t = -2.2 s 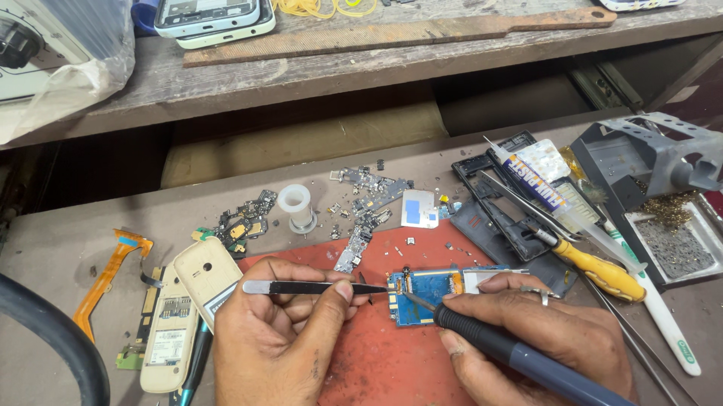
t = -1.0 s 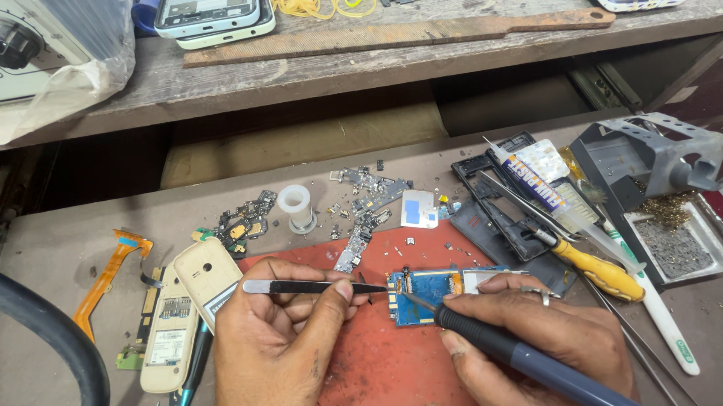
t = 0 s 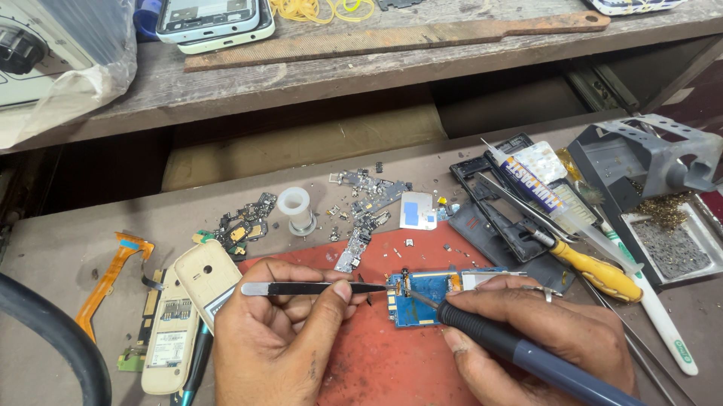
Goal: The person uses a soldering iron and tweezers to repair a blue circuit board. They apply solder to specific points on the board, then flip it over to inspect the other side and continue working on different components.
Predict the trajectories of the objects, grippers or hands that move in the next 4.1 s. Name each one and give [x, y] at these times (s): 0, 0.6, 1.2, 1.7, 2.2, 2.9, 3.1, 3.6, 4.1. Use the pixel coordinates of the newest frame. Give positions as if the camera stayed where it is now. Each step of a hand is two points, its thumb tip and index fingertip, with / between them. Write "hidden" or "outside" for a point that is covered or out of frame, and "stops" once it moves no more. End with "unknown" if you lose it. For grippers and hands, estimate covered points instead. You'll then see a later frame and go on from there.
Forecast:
black tweezers: [315, 289] [326, 269] [300, 264] [368, 275] stops
soldering iron: [519, 352] [521, 351] [529, 348] [532, 351] [542, 353] [538, 357] [537, 360] [525, 366] [523, 367]
left hand: [338, 288]/[321, 276] [354, 281]/[342, 240] [338, 272]/[352, 248] [395, 299]/[392, 284] [396, 293]/[388, 296] [393, 303]/[388, 305] [390, 300]/[391, 299] [391, 294]/[390, 302] [391, 293]/[387, 310]
right hand: [458, 335]/[460, 294] [459, 335]/[460, 295] [467, 339]/[468, 296] [469, 338]/[468, 296] [476, 338]/[475, 295] [473, 338]/[472, 299] [469, 345]/[470, 300] [461, 352]/[459, 312] [461, 351]/[459, 309]

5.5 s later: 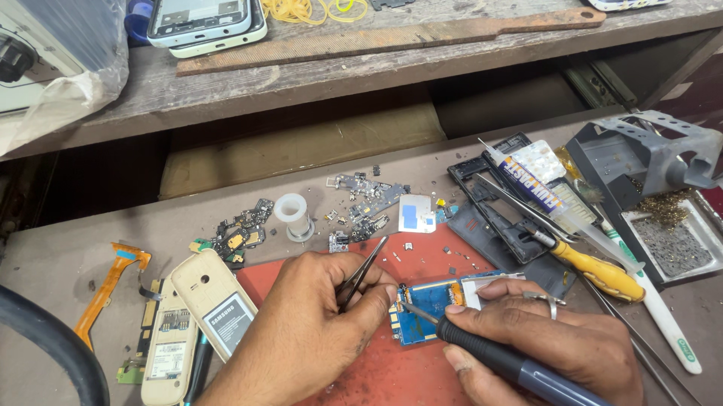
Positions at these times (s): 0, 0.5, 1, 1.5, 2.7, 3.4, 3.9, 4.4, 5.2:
black tweezers: [361, 272] [364, 286] [366, 291] [363, 295] [349, 265] [362, 251] [358, 243] [341, 230] [340, 279]
left hand: [389, 298]/[390, 311] [388, 313]/[394, 291] [386, 316]/[390, 300] [388, 325]/[389, 316] [370, 294]/[377, 269] [378, 274]/[375, 268] [379, 265]/[374, 272] [362, 252]/[343, 265] [367, 281]/[367, 263]
right hand: [459, 352]/[457, 313] [463, 344]/[463, 301] [464, 341]/[467, 298] [465, 342]/[467, 297] [461, 356]/[455, 315] stops

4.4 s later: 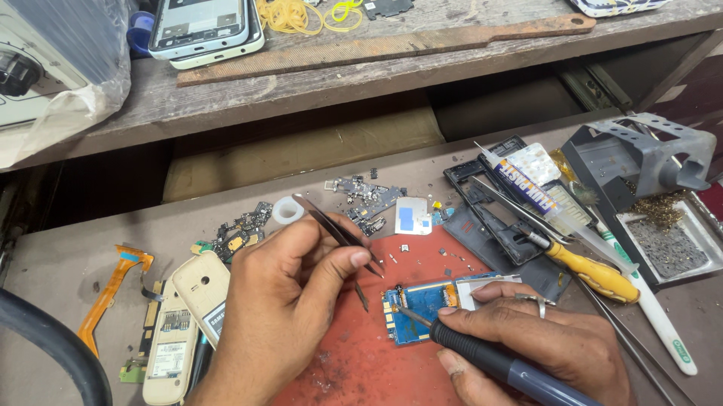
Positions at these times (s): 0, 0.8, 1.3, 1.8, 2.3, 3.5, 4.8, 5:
black tweezers: [337, 233] [335, 281] [309, 242] [289, 263] [284, 278] [321, 267] [372, 288] [373, 287]
left hand: [357, 255]/[339, 267] [362, 284]/[362, 265] [354, 254]/[364, 258] [376, 276]/[368, 269] [342, 251]/[346, 252] [325, 310]/[352, 266] [377, 302]/[366, 308] [385, 298]/[370, 312]
right hand: [454, 357]/[449, 317] [455, 357]/[446, 318] [453, 356]/[448, 316] [453, 359]/[448, 319] [453, 353]/[447, 313] [457, 345]/[459, 301] [458, 352]/[454, 309] [457, 355]/[450, 321]

